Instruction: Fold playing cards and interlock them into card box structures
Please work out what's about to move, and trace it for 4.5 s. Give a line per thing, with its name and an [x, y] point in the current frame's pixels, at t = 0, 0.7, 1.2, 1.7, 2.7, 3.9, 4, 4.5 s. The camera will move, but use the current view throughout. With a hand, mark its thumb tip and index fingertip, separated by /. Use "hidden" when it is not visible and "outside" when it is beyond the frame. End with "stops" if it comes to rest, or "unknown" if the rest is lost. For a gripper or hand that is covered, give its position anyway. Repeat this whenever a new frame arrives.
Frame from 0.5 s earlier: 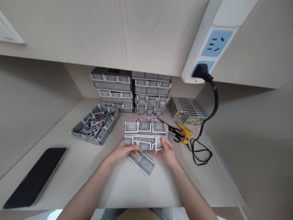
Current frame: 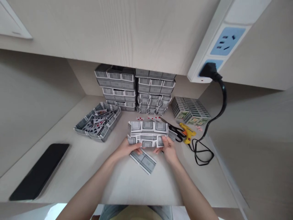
partly built playing-card box: [147, 134] [148, 135] [151, 137] [149, 150] [133, 147] [128, 151] [128, 151] [131, 153]
long strip of folded playing cards: hidden hidden hidden [159, 127] [162, 129] [165, 130] [162, 132] [157, 146]
left hand: [144, 145]/[143, 146] [134, 139]/[133, 124] [138, 146]/[139, 128] [142, 153]/[141, 129] [126, 132]/[129, 130] [129, 146]/[132, 147] [132, 153]/[133, 149] [147, 151]/[139, 143]
right hand: [163, 137]/[159, 140] [164, 137]/[164, 129] unknown

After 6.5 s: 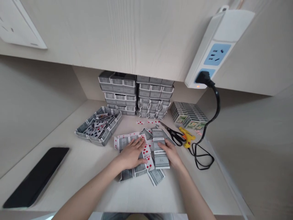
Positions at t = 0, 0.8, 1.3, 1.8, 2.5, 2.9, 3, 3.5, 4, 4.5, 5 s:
long strip of folded playing cards: [160, 149] [159, 148] [151, 146] [152, 145] [154, 146] [154, 147] [154, 147] [154, 152] [155, 150] [154, 143] [155, 143]
left hand: [147, 162]/[147, 143] [148, 158]/[148, 143] [144, 138]/[142, 136] [144, 140]/[142, 134] [149, 154]/[144, 136] [149, 153]/[148, 137] [148, 153]/[147, 138] [147, 156]/[147, 134] [147, 150]/[144, 128] [151, 166]/[152, 133] [152, 163]/[152, 134]
right hand: [159, 143]/[158, 139] [158, 143]/[158, 135] [160, 147]/[155, 139] [160, 150]/[158, 141] [160, 145]/[158, 140] [160, 145]/[158, 141] [160, 145]/[157, 141] [161, 148]/[156, 145] [157, 149]/[153, 145] [158, 143]/[157, 135] [157, 143]/[156, 138]

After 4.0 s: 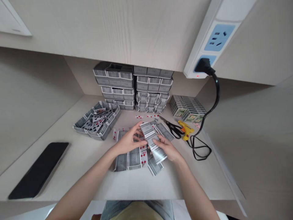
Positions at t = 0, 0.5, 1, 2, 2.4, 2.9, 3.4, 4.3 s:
long strip of folded playing cards: [153, 142] [152, 136] [154, 136] [154, 143] stops
left hand: [146, 143]/[142, 122] [150, 158]/[151, 127] [150, 155]/[150, 128] [144, 151]/[146, 138] [144, 151]/[146, 138] [143, 149]/[144, 139] [143, 150]/[146, 139] [144, 152]/[146, 141]
right hand: [155, 141]/[152, 138] [156, 136]/[155, 129] [155, 136]/[154, 131] [154, 141]/[155, 130] [154, 141]/[153, 130] stops

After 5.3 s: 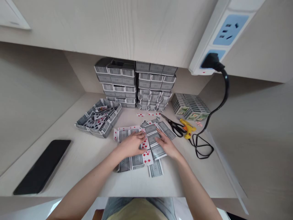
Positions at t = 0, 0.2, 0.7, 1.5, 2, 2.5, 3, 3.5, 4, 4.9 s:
long strip of folded playing cards: [155, 141] [155, 141] [155, 142] [155, 141] [154, 140] [155, 139] [163, 128] [161, 133] [158, 133] [160, 136]
left hand: [146, 151]/[148, 139] [146, 151]/[147, 139] [146, 150]/[149, 140] [146, 148]/[147, 137] [147, 146]/[147, 136] [146, 145]/[146, 135] [147, 146]/[147, 133] [149, 137]/[147, 138] [147, 137]/[146, 137] [150, 143]/[151, 143]
right hand: [155, 138]/[155, 129] [156, 138]/[155, 129] [156, 140]/[156, 132] [153, 140]/[155, 130] [153, 142]/[156, 128] [154, 140]/[158, 126] [164, 132]/[169, 123] [173, 129]/[179, 121] [167, 131]/[171, 124] [162, 133]/[174, 124]

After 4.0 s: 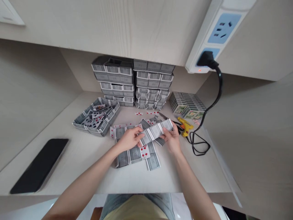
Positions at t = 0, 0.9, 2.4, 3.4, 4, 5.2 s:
long strip of folded playing cards: [156, 131] [158, 134] [155, 133] [151, 133] [151, 135] [149, 133]
left hand: [146, 135]/[144, 135] [148, 141]/[149, 140] [147, 141]/[145, 142] [141, 149]/[134, 142] [142, 146]/[135, 142] [143, 146]/[136, 142]
right hand: [165, 129]/[169, 122] [160, 131]/[172, 122] [155, 135]/[160, 123] [150, 136]/[155, 125] [152, 137]/[154, 126] [150, 135]/[152, 124]

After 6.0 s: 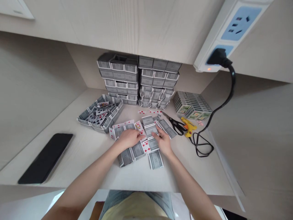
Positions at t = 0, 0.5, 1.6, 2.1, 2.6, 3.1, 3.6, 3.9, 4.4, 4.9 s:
left hand: [145, 137]/[138, 139] [144, 136]/[137, 139] [144, 143]/[137, 140] [144, 142]/[142, 131] [144, 143]/[143, 132] [140, 132]/[139, 124] [143, 136]/[143, 126] stops
right hand: [153, 133]/[154, 124] [151, 134]/[151, 126] [153, 135]/[152, 126] [153, 134]/[153, 126] [152, 135]/[152, 126] [153, 136]/[153, 126] [151, 128]/[152, 125] [151, 126]/[152, 123] [152, 128]/[153, 121] [149, 129]/[152, 121]

